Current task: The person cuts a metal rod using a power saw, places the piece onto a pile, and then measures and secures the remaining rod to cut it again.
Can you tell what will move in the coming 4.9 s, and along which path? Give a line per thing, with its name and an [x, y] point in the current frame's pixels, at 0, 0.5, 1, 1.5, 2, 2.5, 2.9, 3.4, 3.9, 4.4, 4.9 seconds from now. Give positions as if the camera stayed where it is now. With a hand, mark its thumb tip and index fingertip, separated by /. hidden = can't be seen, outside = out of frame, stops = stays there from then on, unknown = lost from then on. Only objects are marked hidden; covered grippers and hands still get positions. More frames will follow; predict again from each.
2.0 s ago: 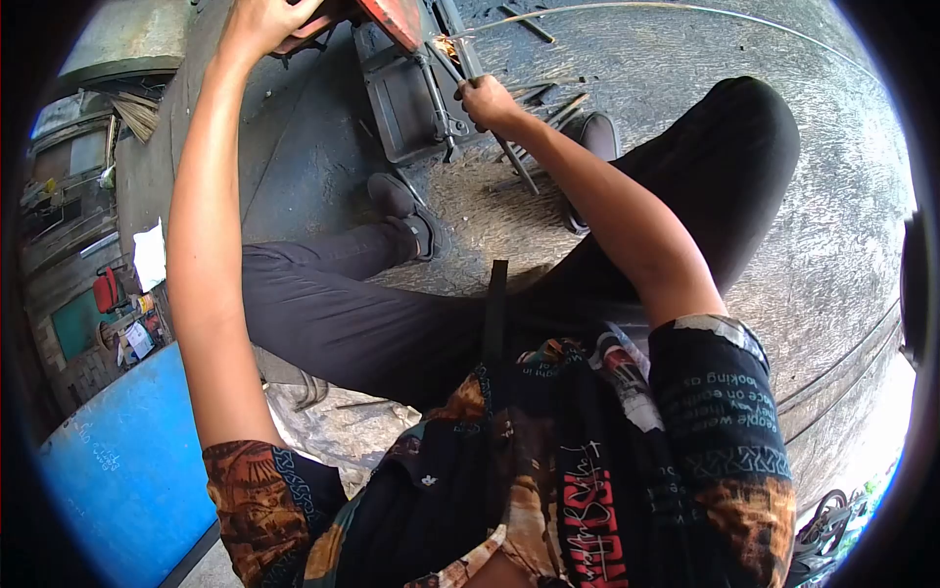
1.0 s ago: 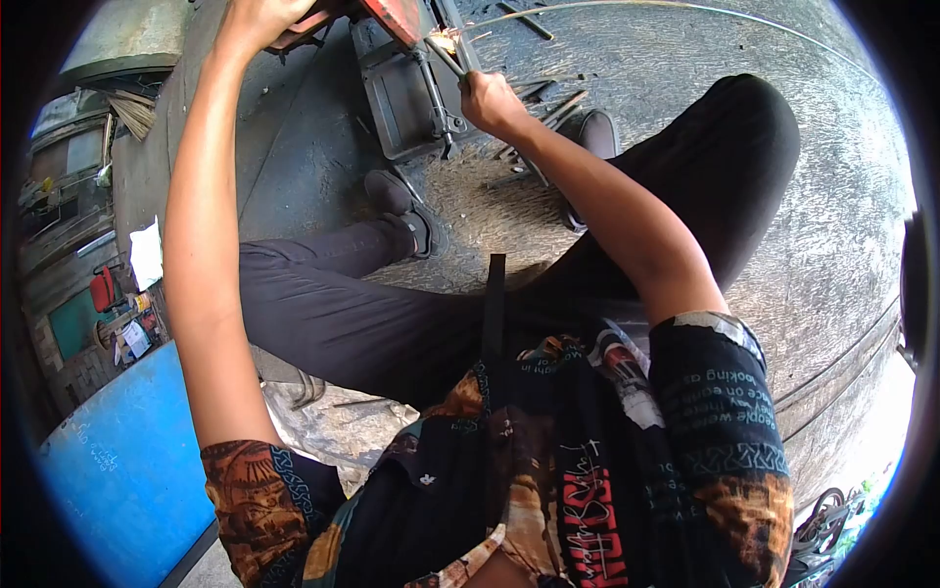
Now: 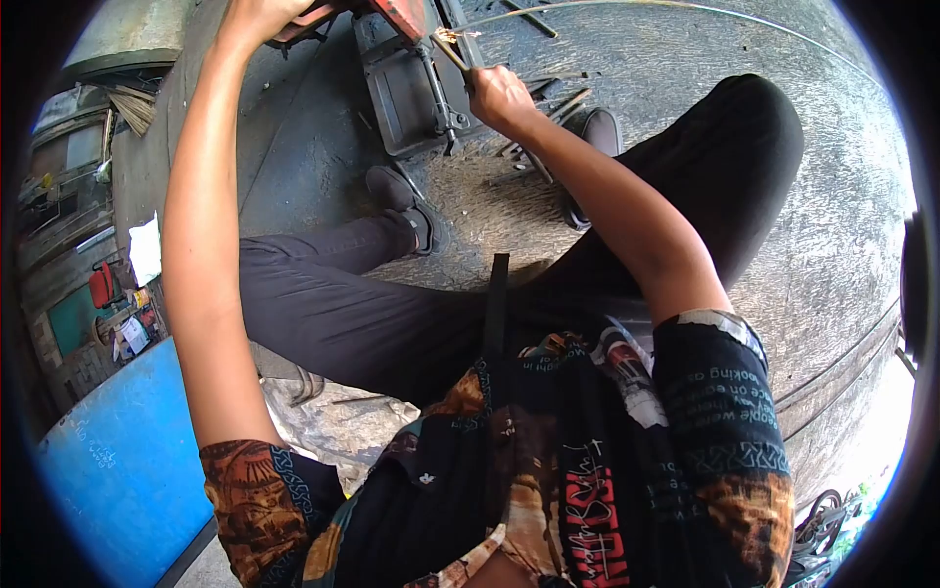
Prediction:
short steel rod: [496, 103] [497, 91] [502, 91] [503, 96] [504, 91] [502, 100] [504, 98] [499, 98] [500, 101] [497, 105] [538, 32]
right hand: [469, 88]/[477, 88] [463, 64]/[465, 75] [467, 70]/[468, 64] [468, 70]/[466, 68] [468, 65]/[462, 60] [465, 65]/[461, 67] [468, 67]/[467, 69] [460, 60]/[448, 66] [458, 65]/[455, 61] [457, 64]/[459, 61] [496, 33]/[493, 27]

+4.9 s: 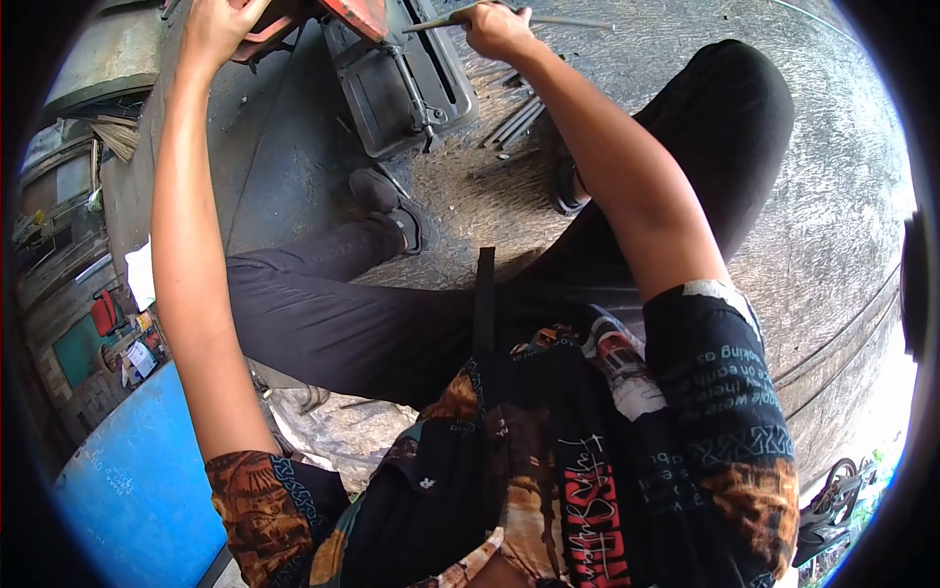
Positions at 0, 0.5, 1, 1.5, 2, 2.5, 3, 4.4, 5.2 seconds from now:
short steel rod: [507, 18] [436, 9] [450, 2] outside outside outside outside outside [139, 102]
red chop saw: [354, 26] [357, 31] [358, 27] [353, 25] [335, 18] stops
left hand: outside outside outside outside outside outside outside outside [129, 177]/[74, 151]
right hand: [463, 23]/[460, 18] [447, 3]/[443, 8] [447, 3]/[445, 5] outside outside outside unknown

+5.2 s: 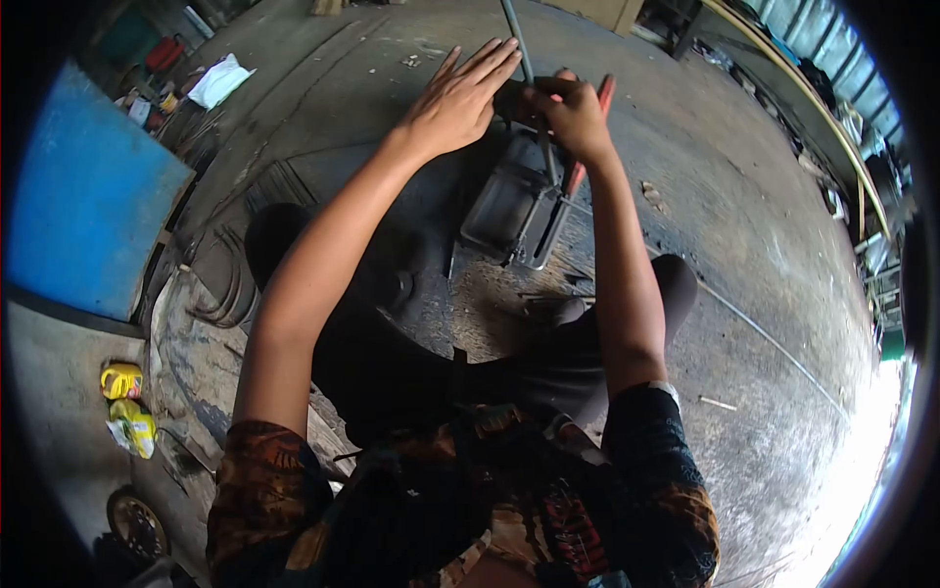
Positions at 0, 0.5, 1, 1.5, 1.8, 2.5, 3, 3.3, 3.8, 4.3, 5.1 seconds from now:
short steel rod: [530, 85] [385, 97] [358, 109] [312, 131] [298, 157] [288, 176] [291, 177] [290, 177] [290, 177] [288, 175] [286, 155]
left hand: [489, 95]/[517, 49] [398, 113]/[418, 61] [343, 131]/[364, 91] [299, 158]/[309, 128] [274, 192]/[275, 167] [277, 222]/[269, 206] [279, 222]/[272, 206] [280, 224]/[272, 208] [280, 224]/[274, 207] [286, 224]/[277, 207] [335, 130]/[331, 98]
right hand: [529, 94]/[528, 88] [432, 107]/[436, 106] [374, 115]/[377, 118] [321, 141]/[325, 143] [305, 167]/[310, 168] [294, 191]/[301, 187] [285, 189]/[296, 184] [290, 187]/[297, 183] [292, 193]/[300, 185] [292, 187]/[298, 183] [361, 111]/[353, 95]

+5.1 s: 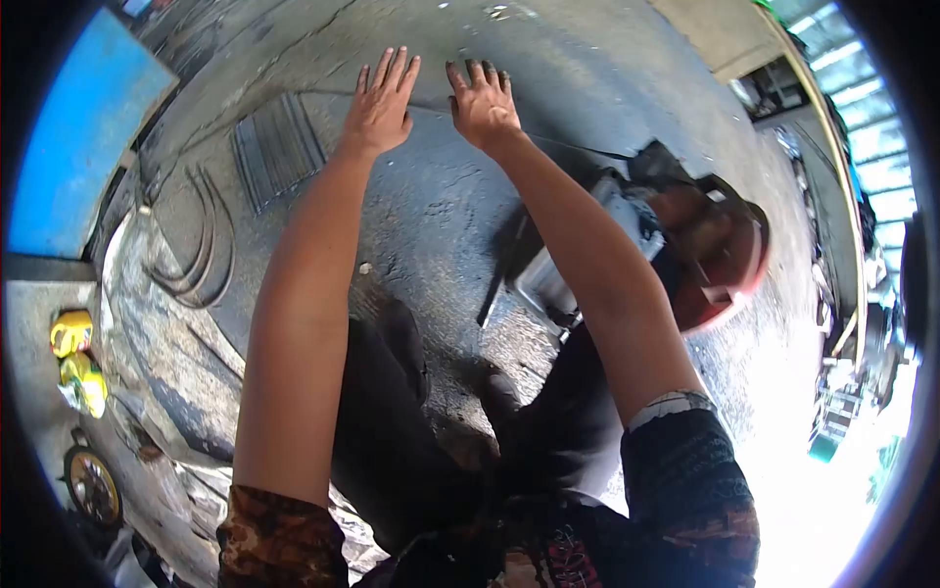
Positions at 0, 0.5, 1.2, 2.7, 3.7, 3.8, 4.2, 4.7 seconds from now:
long steel rod: [739, 488] [739, 488] [739, 488] [739, 488] [709, 379] stops
left hand: [403, 108]/[415, 56] [623, 161]/[688, 111] [729, 315]/[769, 289] [719, 348]/[755, 337] [641, 333]/[659, 314] unknown
right hand: [455, 94]/[451, 62] [704, 179]/[731, 139] [737, 288]/[777, 267] [750, 314]/[764, 300] [667, 329]/[663, 324] [666, 327]/[661, 323] [666, 327]/[661, 323] [654, 313]/[654, 310]

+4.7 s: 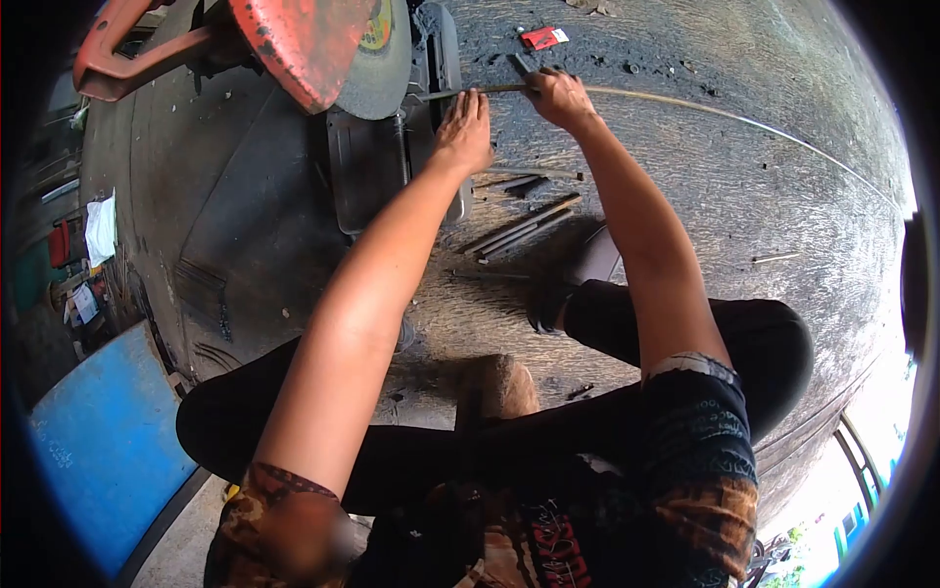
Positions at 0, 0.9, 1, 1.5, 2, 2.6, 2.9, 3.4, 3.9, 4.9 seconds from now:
long steel rod: [687, 103] [669, 98] [669, 98] [636, 93] [622, 92] [633, 73] stops
left hand: [483, 142]/[481, 94] [463, 140]/[462, 101] [465, 140]/[462, 101] [464, 146]/[451, 105] [461, 142]/[448, 100] [449, 153]/[438, 109] [426, 196]/[409, 150] [360, 248]/[347, 221] [360, 251]/[346, 225] [356, 247]/[348, 245]
right hand: [526, 91]/[529, 86] [518, 94]/[525, 87] [519, 91]/[523, 84] [489, 91]/[499, 90] [484, 90]/[490, 91] [495, 104]/[504, 84] [477, 171]/[484, 154] [394, 281]/[417, 265] [395, 261]/[420, 255] [370, 280]/[374, 273]

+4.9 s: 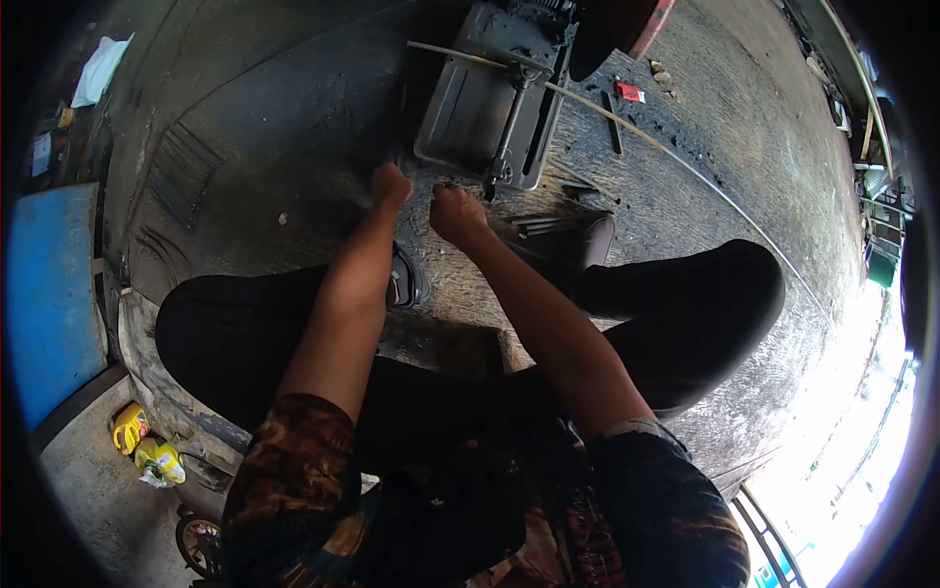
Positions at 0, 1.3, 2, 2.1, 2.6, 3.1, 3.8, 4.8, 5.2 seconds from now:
short steel rod: [402, 125] [481, 55] [481, 52] [481, 52] [484, 53] [481, 54] stops
left hand: [407, 178]/[396, 174] [441, 75]/[431, 44] [455, 101]/[443, 70] [456, 103]/[444, 71] [449, 104]/[430, 72] [447, 109]/[427, 80] [447, 112]/[427, 84] [444, 113]/[424, 85] [446, 107]/[434, 67]
right hand: [439, 205]/[441, 202] [488, 68]/[478, 60] [497, 60]/[491, 39] [492, 59]/[490, 37] [461, 53]/[458, 43] [449, 50]/[450, 44] [447, 51]/[449, 42] [446, 54]/[452, 41] [455, 76]/[459, 43]

